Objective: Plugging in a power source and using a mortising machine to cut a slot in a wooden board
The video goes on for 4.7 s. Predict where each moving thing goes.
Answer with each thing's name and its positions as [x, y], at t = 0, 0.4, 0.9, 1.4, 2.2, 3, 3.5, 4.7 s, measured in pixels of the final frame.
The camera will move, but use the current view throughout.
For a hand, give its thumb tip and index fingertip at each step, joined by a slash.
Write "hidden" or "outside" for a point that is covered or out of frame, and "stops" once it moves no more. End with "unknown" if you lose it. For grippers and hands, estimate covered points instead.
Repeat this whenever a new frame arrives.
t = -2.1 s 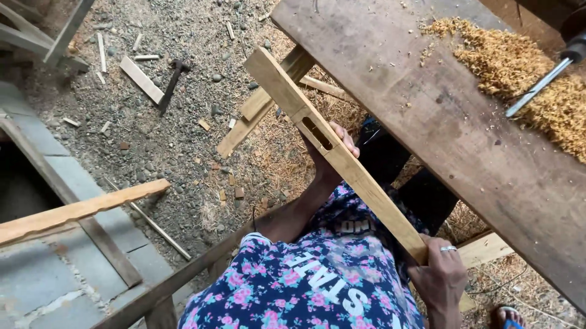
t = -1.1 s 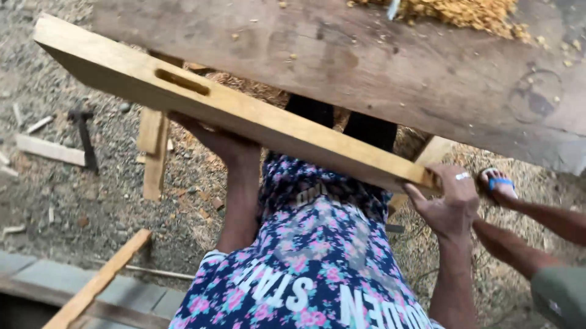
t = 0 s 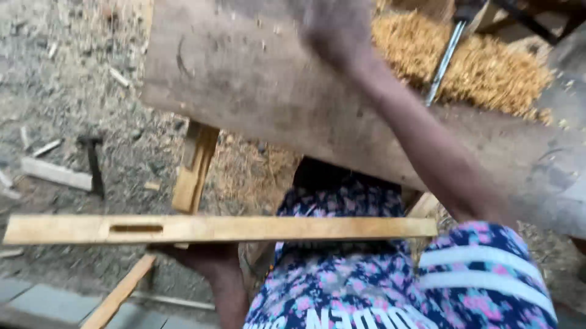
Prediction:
light wooden board with a mortise slot: [229, 229] [218, 220] [228, 200] [230, 191] [232, 204] [296, 168] [315, 151] [308, 127]
left hand: [155, 245]/[159, 216] [150, 239]/[156, 197] [162, 218]/[165, 178] [154, 208]/[164, 166] [138, 244]/[151, 202] [201, 177]/[223, 135] [241, 150]/[240, 171] [351, 168]/[327, 108]
right hand: [288, 23]/outside [300, 108]/[311, 68] [361, 103]/[419, 78] [340, 172]/[359, 123] [242, 50]/[246, 12] [413, 242]/[462, 186] [411, 224]/[465, 167] [411, 210]/[471, 154]

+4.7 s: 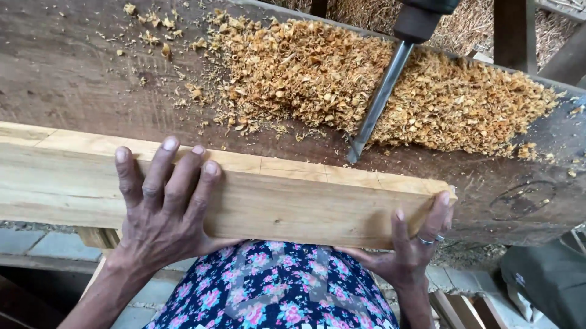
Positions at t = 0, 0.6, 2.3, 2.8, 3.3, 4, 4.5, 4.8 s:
light wooden board with a mortise slot: [192, 192] [213, 193] [153, 188] [174, 196] [157, 226] [154, 216] [155, 191] [167, 178]
left hand: [253, 243]/[213, 165] [255, 243]/[211, 167] [210, 237]/[181, 159] [186, 200]/[197, 195] [201, 217]/[198, 249] [190, 214]/[145, 200] [235, 210]/[230, 184] [237, 198]/[235, 177]
right hand: [340, 248]/[403, 220] [358, 250]/[439, 222] unknown

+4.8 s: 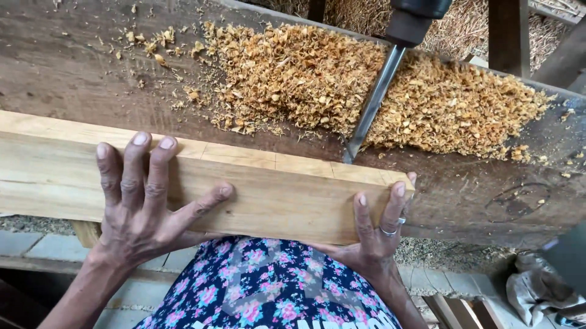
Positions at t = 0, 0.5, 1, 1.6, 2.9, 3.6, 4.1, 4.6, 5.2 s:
light wooden board with a mortise slot: [160, 183] [166, 176] [165, 175] [166, 177] [166, 172] stops
left hand: [231, 204]/[229, 182] [226, 190]/[234, 176] [237, 222]/[233, 173] [233, 199]/[234, 178] [228, 196]/[236, 177] [224, 182]/[237, 176] [221, 180]/[236, 175] [236, 212]/[238, 174] [241, 220]/[237, 171]

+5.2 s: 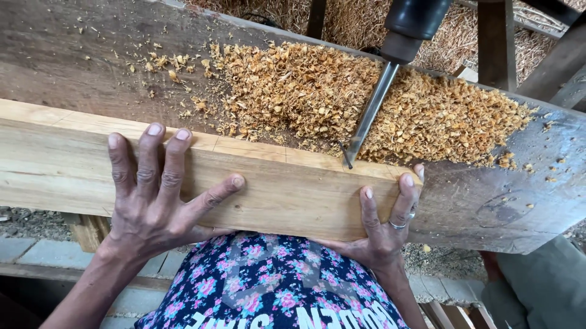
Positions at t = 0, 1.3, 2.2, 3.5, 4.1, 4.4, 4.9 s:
light wooden board with a mortise slot: [174, 178] [175, 176] [174, 172] [176, 167] [173, 179] [167, 195] [163, 188]
left hand: [244, 226]/[241, 178] [245, 213]/[243, 175] [248, 219]/[245, 172] [240, 184]/[247, 166] [245, 236]/[243, 177] [243, 248]/[238, 195] [241, 225]/[232, 183]
right hand: [316, 237]/[364, 190] [319, 236]/[368, 186] [320, 234]/[370, 185] [322, 228]/[375, 179] [315, 234]/[368, 191] [305, 247]/[355, 204] [301, 241]/[354, 196]

